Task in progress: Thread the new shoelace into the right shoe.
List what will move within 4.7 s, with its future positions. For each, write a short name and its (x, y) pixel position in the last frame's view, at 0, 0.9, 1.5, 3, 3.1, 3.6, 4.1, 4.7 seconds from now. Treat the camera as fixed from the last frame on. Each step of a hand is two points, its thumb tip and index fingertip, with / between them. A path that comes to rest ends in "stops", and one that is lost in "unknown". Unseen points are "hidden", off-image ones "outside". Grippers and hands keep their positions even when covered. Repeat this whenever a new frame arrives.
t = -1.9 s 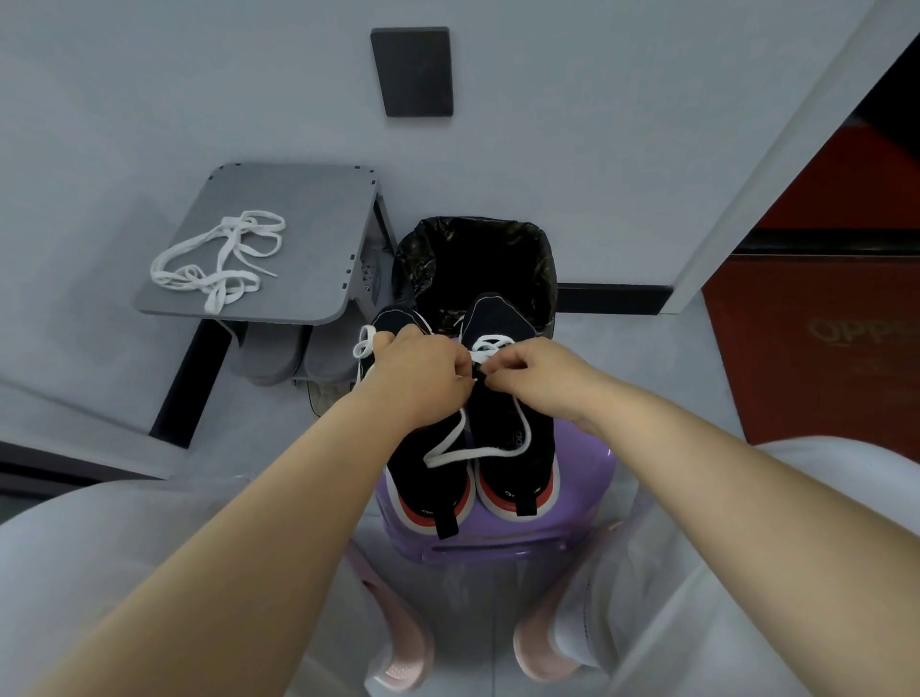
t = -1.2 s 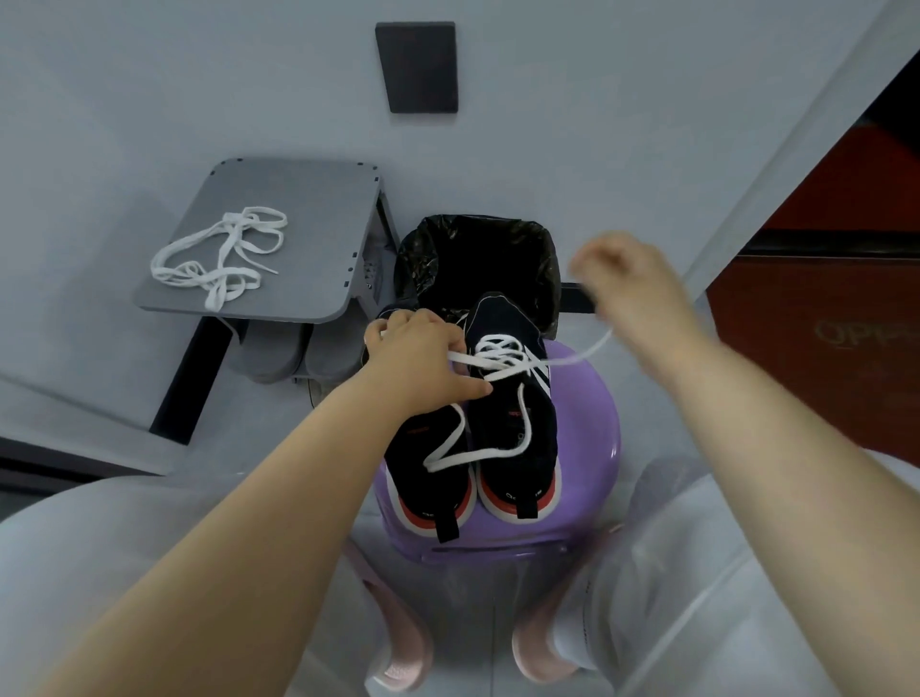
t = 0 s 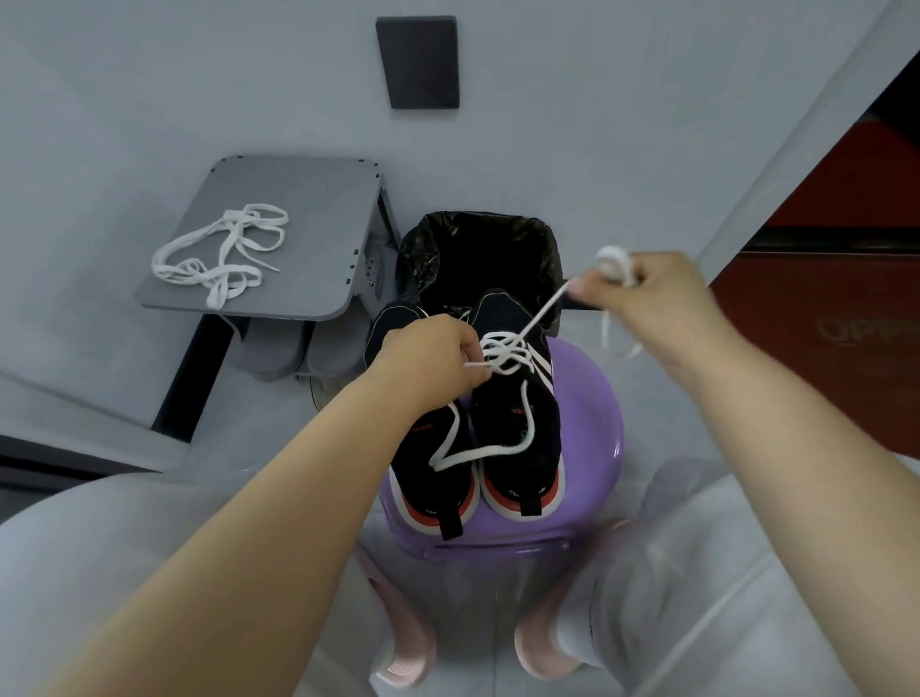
white shoelace: (510, 349) (513, 356) (531, 359) (551, 364) (560, 366) (557, 362) (541, 354) (518, 352)
left hand: (491, 367)/(481, 368) (487, 388)/(483, 357) (541, 425)/(511, 401) (527, 341)/(528, 370) (555, 364)/(552, 354) (538, 348)/(536, 385) (554, 348)/(527, 396) (543, 377)/(528, 379)
right hand: (564, 280)/(574, 284) (539, 338)/(549, 339) (597, 292)/(564, 306) (612, 295)/(595, 326) (609, 289)/(600, 317) (600, 342)/(611, 340) (566, 342)/(554, 342) (543, 371)/(535, 371)

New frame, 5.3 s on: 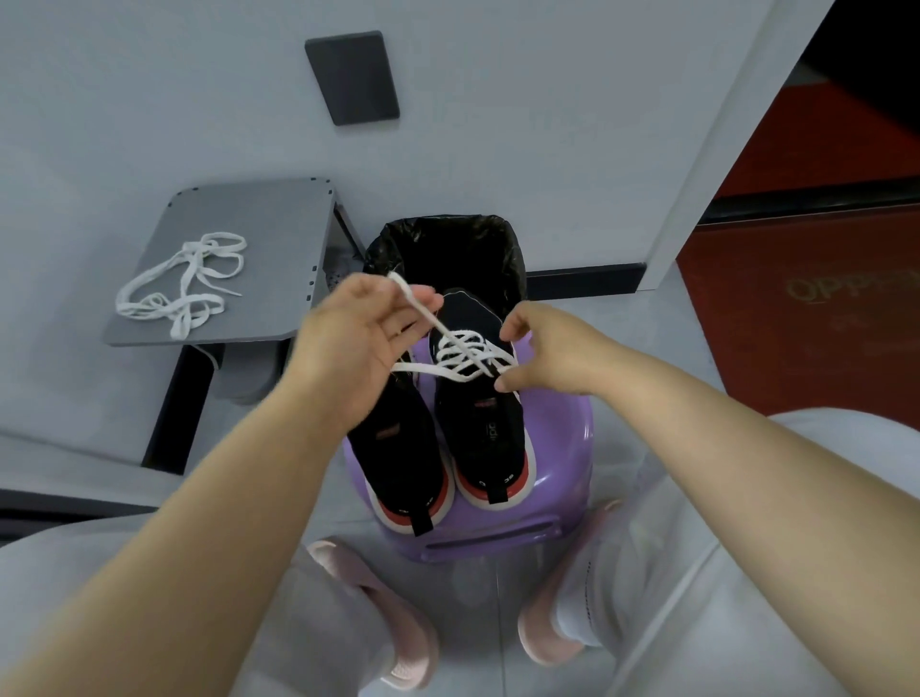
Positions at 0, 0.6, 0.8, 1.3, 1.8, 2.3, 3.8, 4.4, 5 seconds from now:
white shoelace: (463, 355) (453, 358) (454, 361) (460, 358) (454, 361) (458, 354) (444, 360) (441, 355) (448, 353)
left hand: (392, 280)/(402, 289) (383, 282)/(393, 303) (413, 346)/(401, 335) (415, 314)/(414, 343) (408, 418)/(384, 439) (440, 352)/(423, 368) (372, 364)/(371, 369) (405, 357)/(411, 360) (430, 377)/(433, 385)
right hand: (492, 385)/(496, 339) (496, 388)/(518, 362) (496, 389)/(518, 353) (494, 384)/(514, 357) (495, 378)/(493, 345) (479, 404)/(479, 394) (470, 348)/(461, 355) (424, 376)/(460, 405) (443, 375)/(453, 397)

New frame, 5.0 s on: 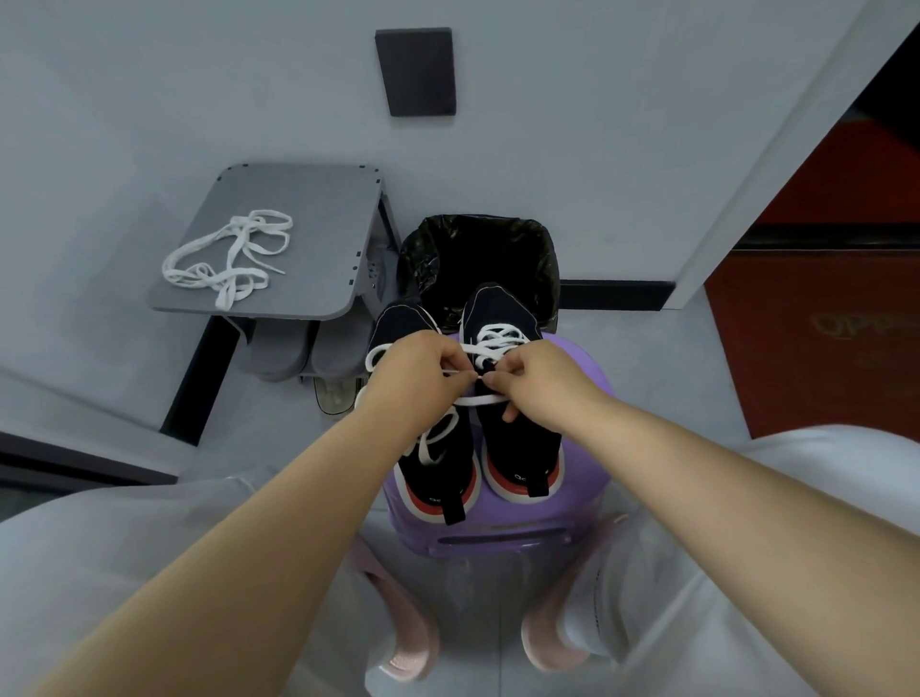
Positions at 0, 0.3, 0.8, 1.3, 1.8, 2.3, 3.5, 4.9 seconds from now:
white shoelace: (490, 349) (490, 350) (486, 351) (489, 353) (511, 356) (492, 362) (512, 353) (514, 361)
left hand: (471, 371)/(474, 379) (476, 373)/(476, 381) (488, 378)/(468, 381) (491, 379)/(472, 320) (494, 360)/(474, 363) (466, 352)/(463, 355) (489, 369)/(465, 372) (457, 344)/(457, 336)
right hand: (483, 371)/(489, 394) (484, 371)/(491, 396) (502, 370)/(495, 386) (507, 345)/(509, 354) (660, 221)/(659, 228) (507, 384)/(521, 381) (612, 311)/(609, 320) (606, 307)/(607, 319)

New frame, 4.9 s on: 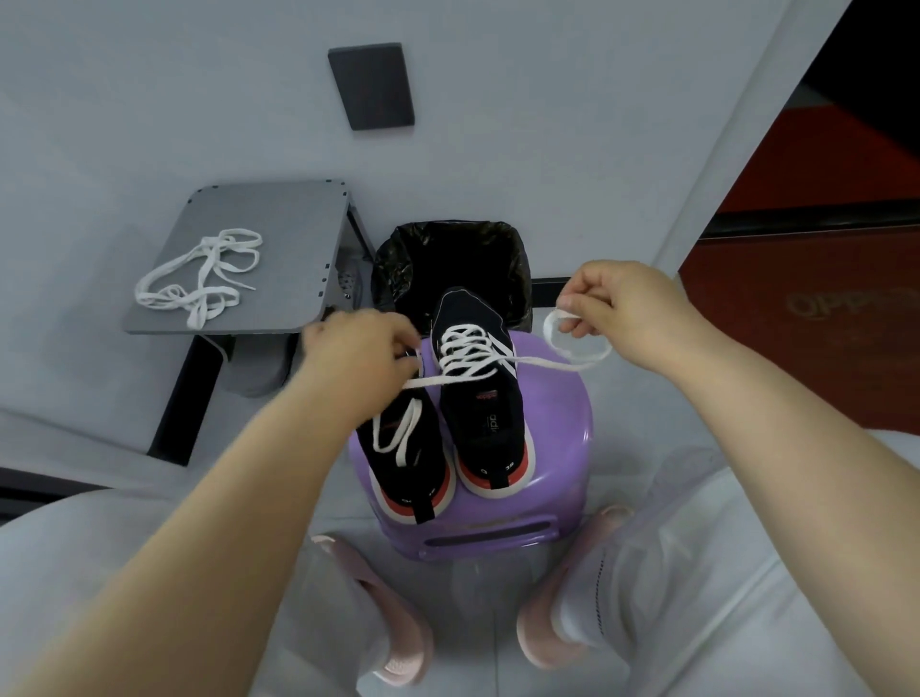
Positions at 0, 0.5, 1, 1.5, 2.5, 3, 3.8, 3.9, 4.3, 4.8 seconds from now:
white shoelace: (474, 359) (485, 348) (480, 349) (487, 354) (465, 365) (483, 353) (466, 370) (465, 369) (462, 370) (425, 383)
left hand: (418, 347)/(420, 339) (499, 364)/(482, 389) (499, 366)/(487, 381) (476, 354)/(478, 362) (429, 351)/(419, 359) (476, 373)/(469, 384) (451, 404)/(442, 414) (442, 404)/(428, 414) (438, 394)/(436, 384) (411, 382)/(436, 353)
right hand: (559, 301)/(559, 312) (534, 369)/(516, 368) (506, 369)/(499, 374) (491, 390)/(502, 375) (506, 357)/(502, 365) (519, 332)/(531, 341) (499, 389)/(529, 398) (515, 397)/(539, 401) (493, 407)/(467, 400) (413, 413)/(398, 376)

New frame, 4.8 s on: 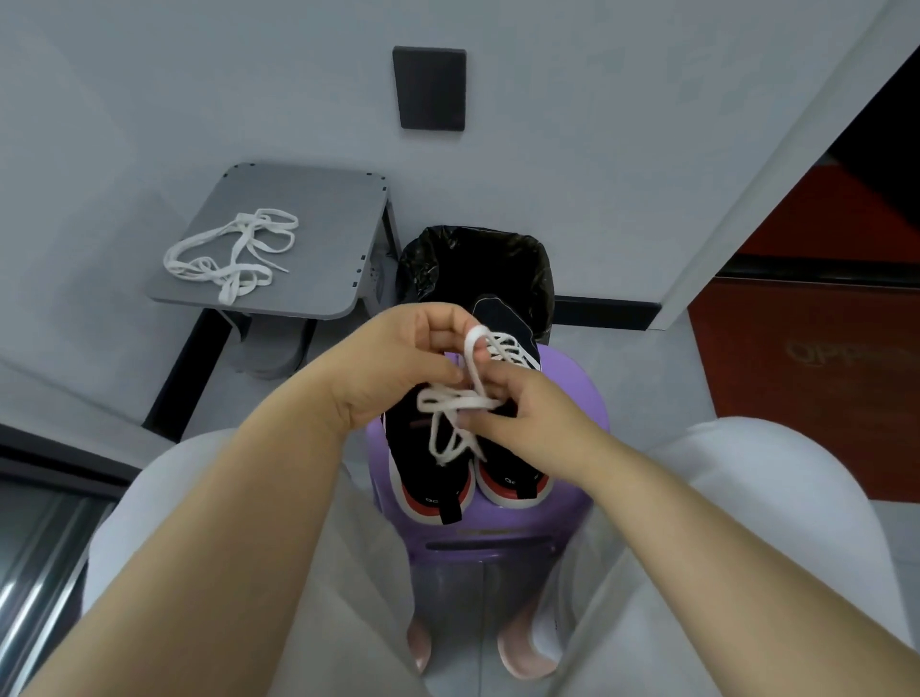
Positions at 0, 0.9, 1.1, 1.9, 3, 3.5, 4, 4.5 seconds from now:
white shoelace: (473, 385) (485, 370) (486, 369) (471, 378) (493, 365) (496, 363) (495, 372) (498, 383)
left hand: (464, 383)/(494, 357) (353, 322)/(384, 303) (371, 325)/(393, 290) (451, 355)/(460, 360) (460, 370)/(471, 370) (476, 382)/(473, 365) (489, 386)/(486, 338) (486, 382)/(478, 365)
right hand: (454, 413)/(441, 375) (547, 337)/(538, 376) (524, 347)/(506, 361) (475, 364)/(483, 359) (475, 398)/(493, 420) (493, 406)/(487, 416) (503, 392)/(493, 400) (509, 374)/(517, 383)

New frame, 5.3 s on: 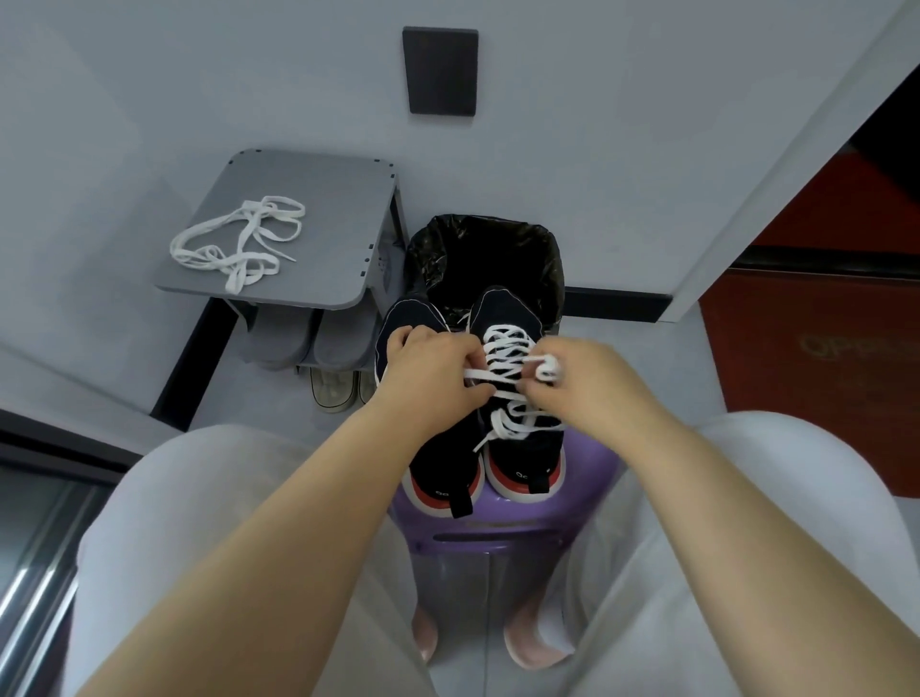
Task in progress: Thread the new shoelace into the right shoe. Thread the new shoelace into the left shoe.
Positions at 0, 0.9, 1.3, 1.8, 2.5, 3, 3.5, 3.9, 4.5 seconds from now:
white shoelace: (509, 377) (526, 363) (525, 368) (541, 378) (526, 371) (513, 379) (524, 371) (511, 380) hidden
left hand: (492, 374)/(487, 360) (556, 424)/(530, 362) (539, 404)/(544, 406) (518, 351)/(540, 309) (527, 416)/(536, 413) (501, 395)/(510, 375) (527, 399)/(529, 397) (416, 352)/(428, 341) (372, 389)/(365, 380)
right hand: (519, 381)/(527, 378) (557, 336)/(546, 351) (553, 407)/(549, 386) (534, 386)/(529, 379) (535, 399)/(548, 395) (524, 403)/(515, 393) (545, 414)/(539, 383) (571, 363)/(527, 371) (274, 289)/(241, 268)

